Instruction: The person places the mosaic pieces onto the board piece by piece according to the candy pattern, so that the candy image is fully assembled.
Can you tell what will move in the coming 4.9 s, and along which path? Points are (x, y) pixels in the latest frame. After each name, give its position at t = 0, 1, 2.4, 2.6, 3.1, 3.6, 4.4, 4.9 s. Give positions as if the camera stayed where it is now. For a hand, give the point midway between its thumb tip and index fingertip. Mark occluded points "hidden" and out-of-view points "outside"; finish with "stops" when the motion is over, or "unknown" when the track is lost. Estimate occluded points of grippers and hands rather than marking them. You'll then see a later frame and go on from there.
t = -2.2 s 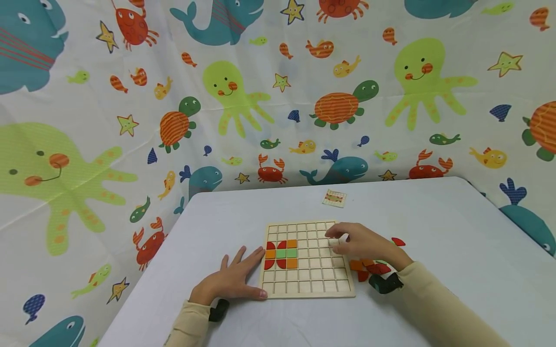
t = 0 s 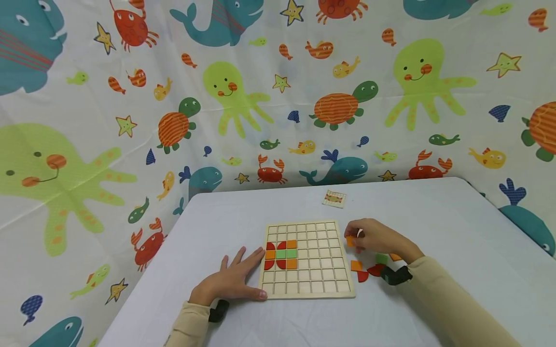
orange square tile: (351, 241) (313, 235) (302, 244) stops
right hand: (344, 243) (308, 235) (298, 243) (298, 243) (297, 243) (297, 245) (306, 246) (321, 245)

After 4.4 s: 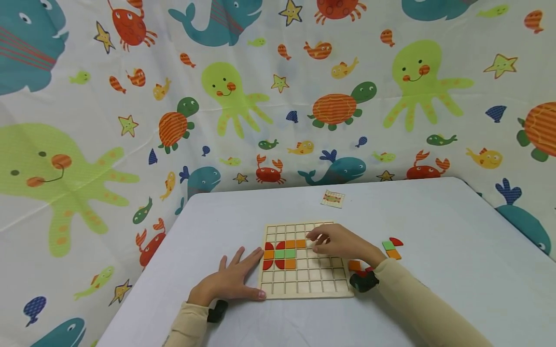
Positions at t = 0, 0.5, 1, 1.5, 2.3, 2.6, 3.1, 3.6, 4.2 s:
light green square tile: (388, 245) (388, 245) (388, 245) (388, 245) (387, 244) (387, 245) (383, 244) (377, 235) (368, 236)
right hand: (305, 245) (320, 245) (341, 241) (366, 234) (386, 248) (386, 248) (380, 245) (372, 237) (363, 236)

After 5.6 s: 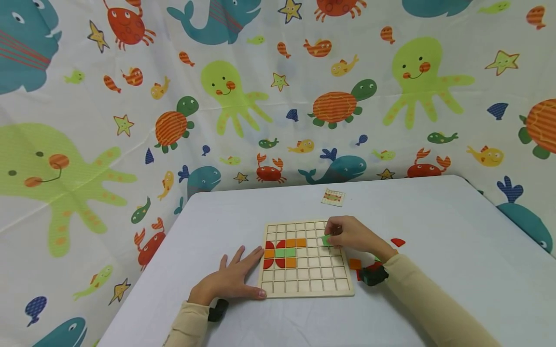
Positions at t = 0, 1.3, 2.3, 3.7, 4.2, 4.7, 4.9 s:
light green square tile: (327, 240) (302, 248) stops
right hand: (322, 240) (298, 247) (297, 251) (299, 251) (309, 247) (328, 247) (338, 256)

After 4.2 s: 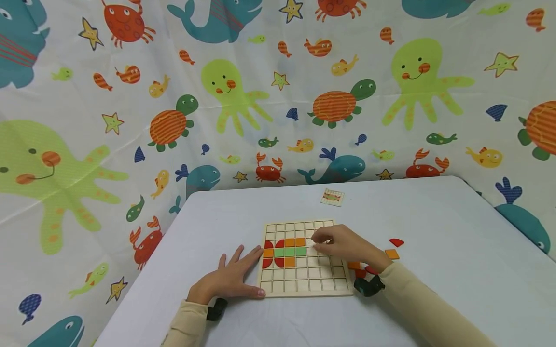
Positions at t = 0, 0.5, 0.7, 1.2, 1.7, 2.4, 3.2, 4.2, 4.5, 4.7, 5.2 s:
orange square tile: (354, 265) (354, 265) (354, 265) (353, 262) (349, 246) (319, 247) (304, 252) (300, 261) stops
right hand: (308, 246) (327, 247) (338, 255) (346, 266) (342, 247) (317, 247) (302, 252) (297, 260) stops

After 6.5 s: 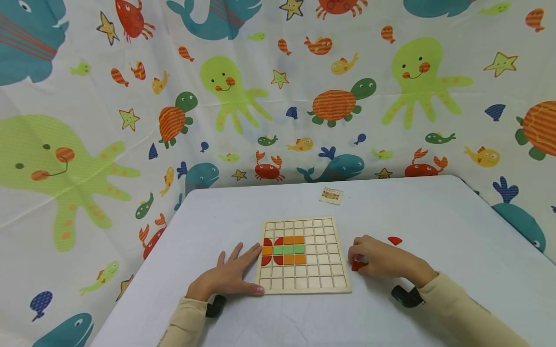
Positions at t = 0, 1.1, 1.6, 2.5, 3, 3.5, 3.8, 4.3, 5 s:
red quarter-circle tile: (357, 265) (334, 235) (319, 234) (308, 236) stops
right hand: (350, 272) (328, 236) (314, 234) (306, 237) (307, 239) (307, 240) (308, 238) (323, 234) (359, 247)

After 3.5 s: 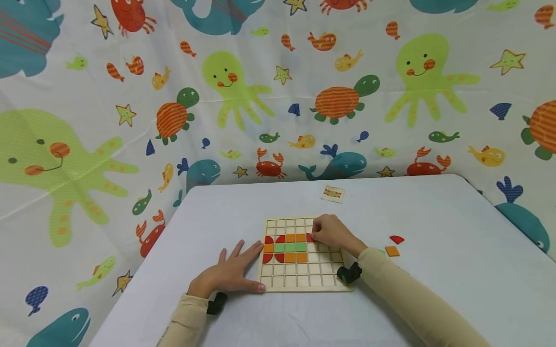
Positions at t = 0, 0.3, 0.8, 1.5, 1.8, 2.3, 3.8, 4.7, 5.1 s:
light green square tile: (382, 252) (382, 252) (382, 252) (382, 252) (378, 253) (375, 251) (318, 240) (312, 247) (312, 247)
right hand: (309, 238) (310, 237) (325, 232) (361, 246) (372, 253) (370, 252) (315, 238) (310, 245) (309, 246)

